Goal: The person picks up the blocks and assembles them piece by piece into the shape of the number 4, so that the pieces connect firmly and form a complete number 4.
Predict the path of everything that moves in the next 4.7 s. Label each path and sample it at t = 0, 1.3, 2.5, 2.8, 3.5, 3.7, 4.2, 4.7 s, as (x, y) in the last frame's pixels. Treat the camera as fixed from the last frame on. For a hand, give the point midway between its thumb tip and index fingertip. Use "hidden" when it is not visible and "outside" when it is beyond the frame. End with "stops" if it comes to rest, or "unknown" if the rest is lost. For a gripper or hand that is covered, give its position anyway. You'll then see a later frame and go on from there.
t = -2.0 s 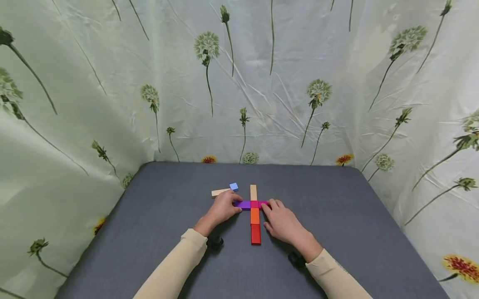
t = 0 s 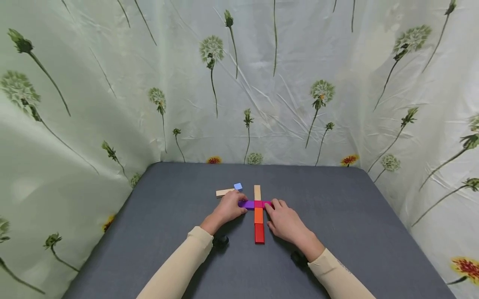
light blue square block: (238, 186) (237, 187) (237, 186) (237, 186) (236, 188) (234, 189) (231, 193) (232, 199)
left hand: (245, 207) (234, 186) (235, 189) (234, 189) (233, 190) (231, 191) (229, 194) (229, 201)

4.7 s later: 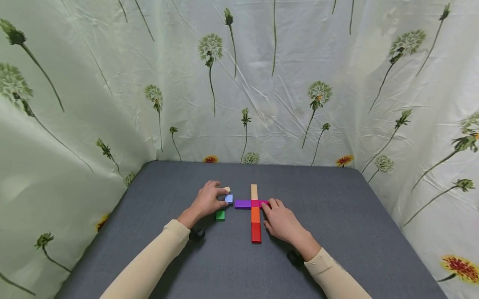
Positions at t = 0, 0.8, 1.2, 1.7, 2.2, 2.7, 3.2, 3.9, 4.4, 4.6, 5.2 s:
left hand: (226, 201) (229, 206) (229, 205) (229, 205) (229, 205) (230, 203) (221, 189) (219, 190) (219, 192) stops

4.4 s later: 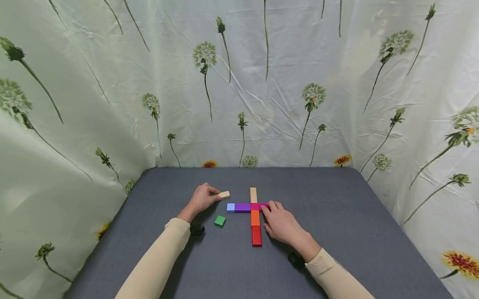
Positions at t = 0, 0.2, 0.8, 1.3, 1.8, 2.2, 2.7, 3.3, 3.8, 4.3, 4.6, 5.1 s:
natural wood rectangular block: (222, 195) (222, 195) (223, 198) (222, 199) (225, 196) (229, 196) stops

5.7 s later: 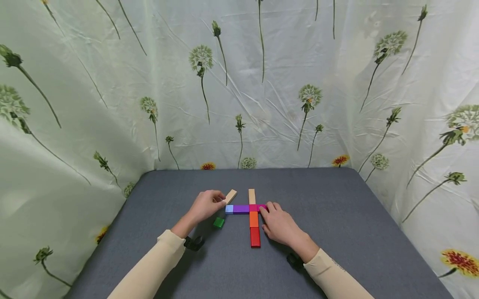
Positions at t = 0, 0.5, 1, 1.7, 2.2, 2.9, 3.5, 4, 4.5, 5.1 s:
green square block: (219, 223) (219, 223) (219, 221) (219, 222) (219, 223) (220, 222) (223, 210) (228, 197) (229, 187) (234, 183)
left hand: (223, 203) (221, 217) (221, 224) (220, 226) (220, 226) (221, 223) (223, 211) (227, 197) (228, 188) (232, 182)

